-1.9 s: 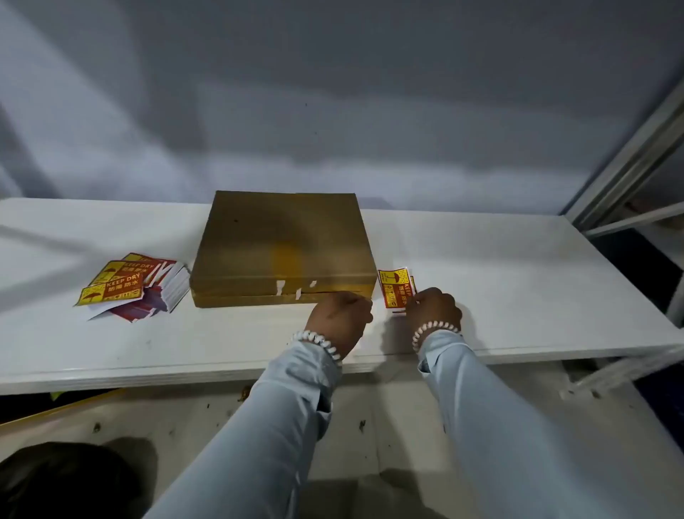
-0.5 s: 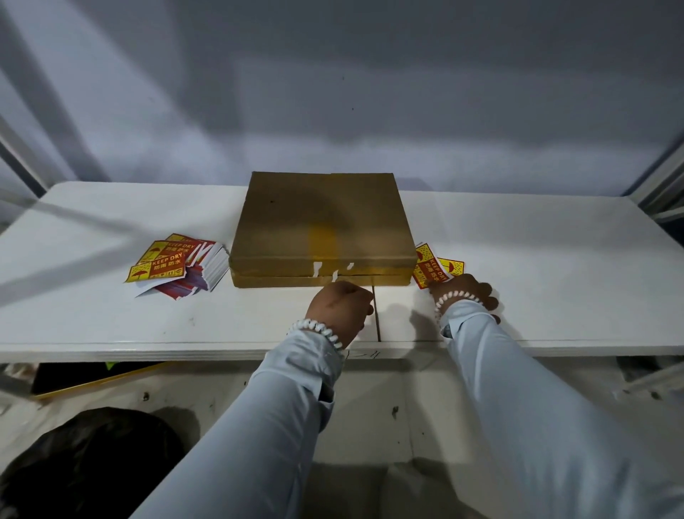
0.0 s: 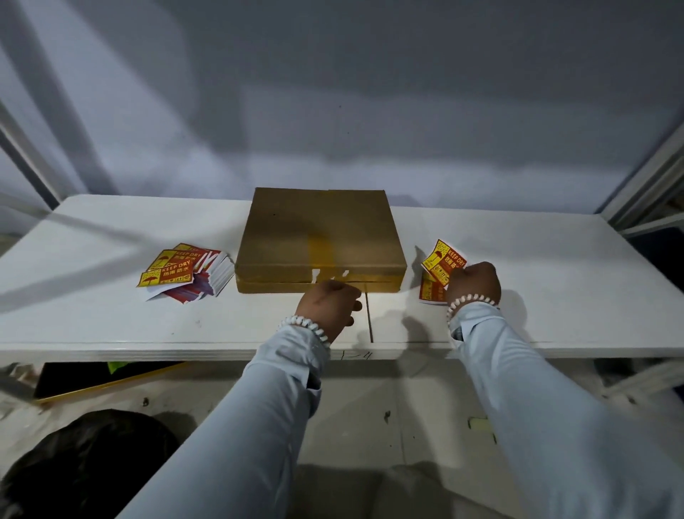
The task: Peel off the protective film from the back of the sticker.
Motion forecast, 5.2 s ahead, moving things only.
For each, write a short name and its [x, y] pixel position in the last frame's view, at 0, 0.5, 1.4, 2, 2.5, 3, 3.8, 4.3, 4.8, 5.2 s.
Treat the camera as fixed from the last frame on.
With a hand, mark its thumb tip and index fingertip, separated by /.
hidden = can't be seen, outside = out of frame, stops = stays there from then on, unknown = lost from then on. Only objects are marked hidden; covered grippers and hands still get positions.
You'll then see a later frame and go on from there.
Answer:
red and yellow KEEP DRY sticker: [445, 262] [345, 294] [342, 300] [337, 324] [333, 331] [327, 339] [307, 346] [303, 346] [316, 352] [311, 345]
white sticker backing film: hidden hidden hidden hidden hidden hidden [305, 309] [302, 308] [302, 327] [306, 318]
left hand: [356, 287]/[361, 295] [313, 274]/[312, 286] [304, 274]/[304, 262] [337, 273]/[341, 291] [337, 280]/[334, 299] [329, 286]/[325, 302] [294, 286]/[285, 289] [289, 291]/[281, 299] [326, 308]/[321, 308] [319, 295]/[312, 302]
right hand: [463, 271]/[465, 276] [382, 290]/[382, 292] [352, 286]/[368, 265] [348, 291]/[347, 279] [346, 296]/[343, 287] [338, 295]/[333, 292] [315, 318]/[314, 314] [311, 322]/[310, 320] [326, 326]/[321, 322] [322, 323]/[319, 320]

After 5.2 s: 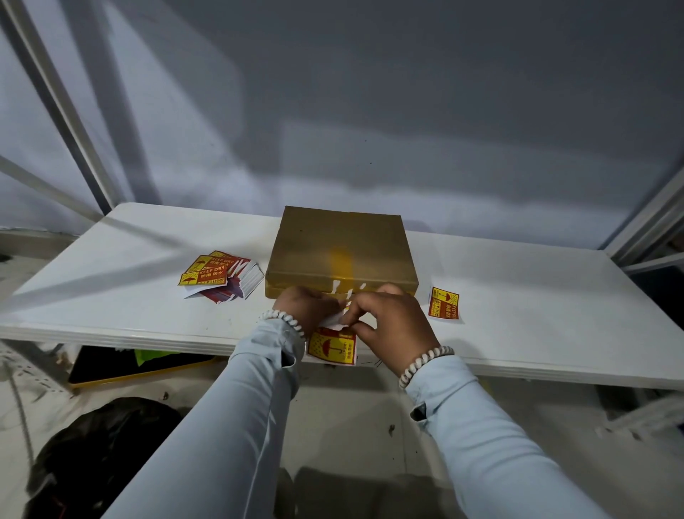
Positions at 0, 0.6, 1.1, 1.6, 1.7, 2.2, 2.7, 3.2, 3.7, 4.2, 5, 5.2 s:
red and yellow KEEP DRY sticker: [333, 342] [330, 335] [338, 313] [362, 293] [368, 291] [373, 297] [377, 276] [377, 282] [384, 282] [376, 307] [391, 283] [397, 289]
white sticker backing film: [329, 320] [323, 316] [323, 295] [345, 292] [348, 289] [355, 293] [355, 272] [356, 274] [362, 276] [348, 301] [317, 276] [317, 298]
left hand: [343, 300]/[335, 307] [325, 288]/[316, 291] [324, 282]/[326, 293] [347, 291]/[343, 292] [355, 293]/[350, 292] [350, 297]/[350, 309] [365, 298]/[374, 318] [355, 284]/[354, 312] [372, 291]/[370, 308] [356, 308]/[344, 327] [323, 297]/[319, 295] [304, 322]/[306, 324]
right hand: [345, 323]/[343, 320] [338, 321]/[339, 316] [358, 301]/[360, 252] [344, 295]/[361, 311] [356, 296]/[367, 308] [374, 297]/[377, 308] [383, 279]/[379, 308] [370, 294]/[363, 305] [372, 299]/[372, 319] [383, 317]/[396, 322] [407, 293]/[405, 301] [407, 300]/[410, 267]

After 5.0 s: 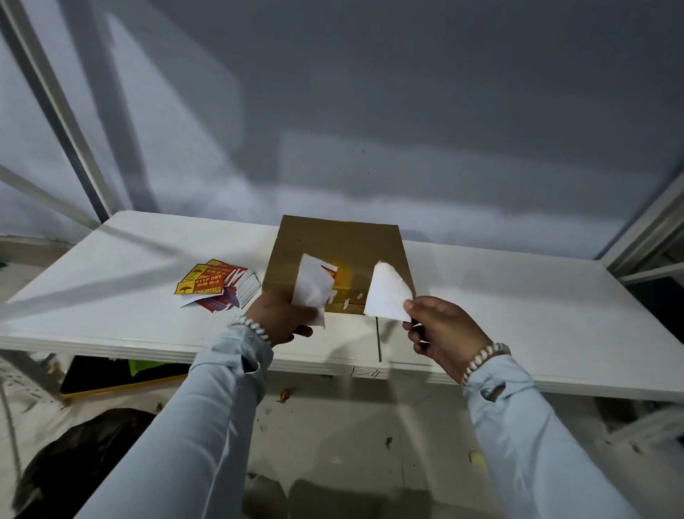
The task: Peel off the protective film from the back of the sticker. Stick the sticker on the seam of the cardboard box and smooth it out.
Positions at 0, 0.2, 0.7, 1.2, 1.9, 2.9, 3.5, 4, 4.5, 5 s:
red and yellow KEEP DRY sticker: [388, 294] [394, 300] [390, 341] [390, 334] [355, 310] [345, 307] stops
white sticker backing film: [314, 287] [314, 309] [285, 324] [272, 314] stops
left hand: [320, 307]/[316, 306] [300, 333]/[303, 335] [266, 325]/[256, 333] [238, 289]/[225, 300] [348, 301]/[346, 304] [327, 297]/[323, 301] [322, 293]/[320, 298] [323, 291]/[319, 298] [321, 298]/[301, 289] [338, 308]/[325, 268]
right hand: [404, 304]/[402, 312] [405, 311]/[407, 278] [392, 313]/[388, 330] [404, 287]/[386, 314] [382, 338]/[376, 308] [361, 305]/[362, 309] [359, 299]/[360, 306] [360, 292]/[361, 310] [361, 296]/[382, 300] [345, 314]/[367, 270]

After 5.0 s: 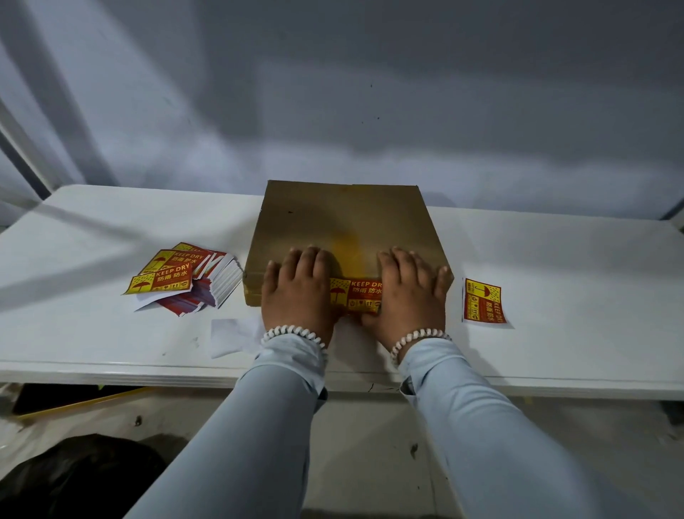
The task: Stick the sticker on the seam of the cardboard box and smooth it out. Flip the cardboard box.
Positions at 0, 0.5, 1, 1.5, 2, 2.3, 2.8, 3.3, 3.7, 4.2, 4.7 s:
brown cardboard box: [346, 243] [346, 243] [346, 243] [347, 243] [347, 241] [349, 240] [383, 243] [308, 221] [410, 277] [300, 233] [355, 259]
red and yellow KEEP DRY sticker: [358, 295] [355, 292] [356, 293] [357, 293] [356, 292] [358, 292] [417, 271] hidden hidden hidden hidden
left hand: [348, 302]/[326, 249] [325, 291]/[323, 252] [339, 292]/[326, 257] [332, 298]/[327, 253] [316, 305]/[324, 261] [253, 253]/[239, 274] [309, 241]/[296, 259] [408, 243]/[350, 292] [234, 216]/[292, 300] [384, 248]/[322, 278] [266, 249]/[253, 276]
right hand: [357, 310]/[384, 249] [361, 296]/[380, 255] [357, 299]/[378, 262] [374, 302]/[378, 261] [386, 300]/[378, 258] [421, 281]/[460, 266] [442, 222]/[498, 241] [388, 261]/[387, 270] [538, 278]/[487, 300] [432, 245]/[407, 287] [476, 271]/[465, 298]

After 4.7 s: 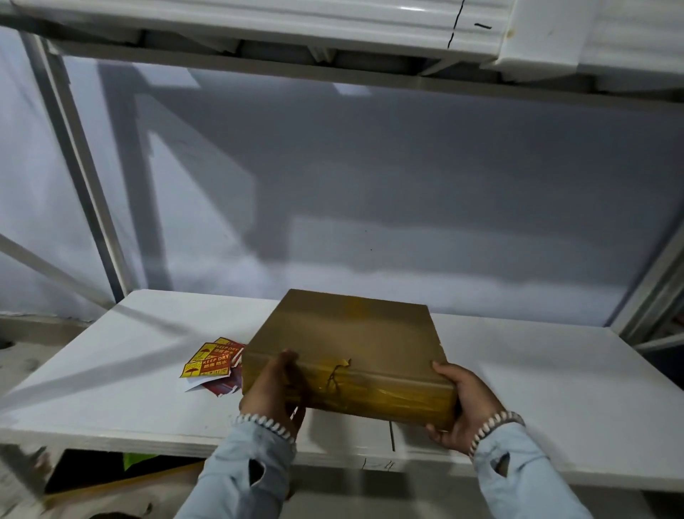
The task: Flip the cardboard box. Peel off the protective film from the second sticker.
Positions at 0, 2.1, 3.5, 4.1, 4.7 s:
brown cardboard box: [351, 355] [364, 361] stops
red and yellow KEEP DRY sticker: hidden [474, 380] [393, 374] [384, 373] [374, 436]
white sticker backing film: hidden hidden [387, 367] [380, 380] hidden
left hand: [300, 348]/[285, 365] [296, 384]/[289, 393] [385, 366]/[393, 368] [373, 372]/[390, 375] [372, 374]/[373, 401]
right hand: [426, 365]/[424, 384] [480, 390]/[480, 397] [394, 361]/[374, 368] [387, 372]/[369, 369] [379, 377]/[380, 381]

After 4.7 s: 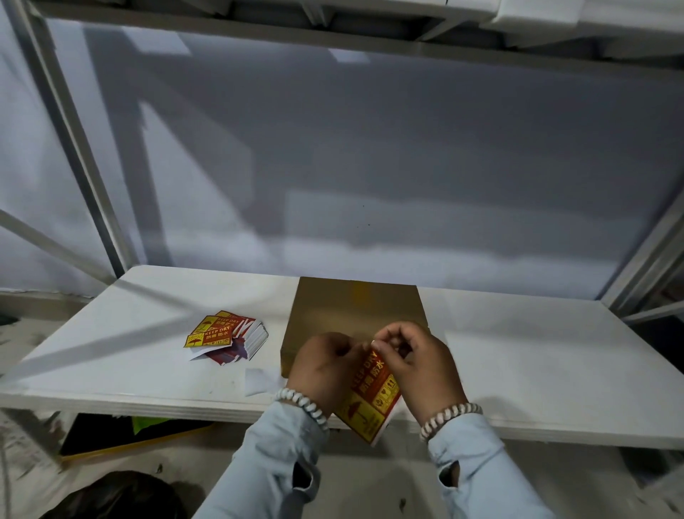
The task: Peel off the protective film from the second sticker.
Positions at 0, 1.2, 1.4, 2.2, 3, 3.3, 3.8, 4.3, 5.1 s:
red and yellow KEEP DRY sticker: [370, 396] [346, 398] [341, 397] [327, 370] [350, 378] [337, 337] [355, 342] [380, 340] [413, 352]
white sticker backing film: hidden [343, 363] [341, 362] [308, 355] [312, 335] [314, 326] [336, 320] [347, 329] [230, 355]
left hand: [368, 339]/[369, 363] [339, 344]/[340, 367] [331, 343]/[328, 364] [283, 342]/[274, 340] [345, 374]/[347, 391] [317, 322]/[320, 328] [340, 314]/[335, 310] [353, 322]/[358, 335] [240, 356]/[232, 360]
right hand: [375, 341]/[376, 344] [352, 367]/[350, 367] [349, 363]/[347, 362] [343, 374]/[343, 376] [369, 361]/[359, 364] [372, 353]/[351, 342] [365, 322]/[360, 327] [373, 329]/[373, 340] [426, 337]/[434, 315]

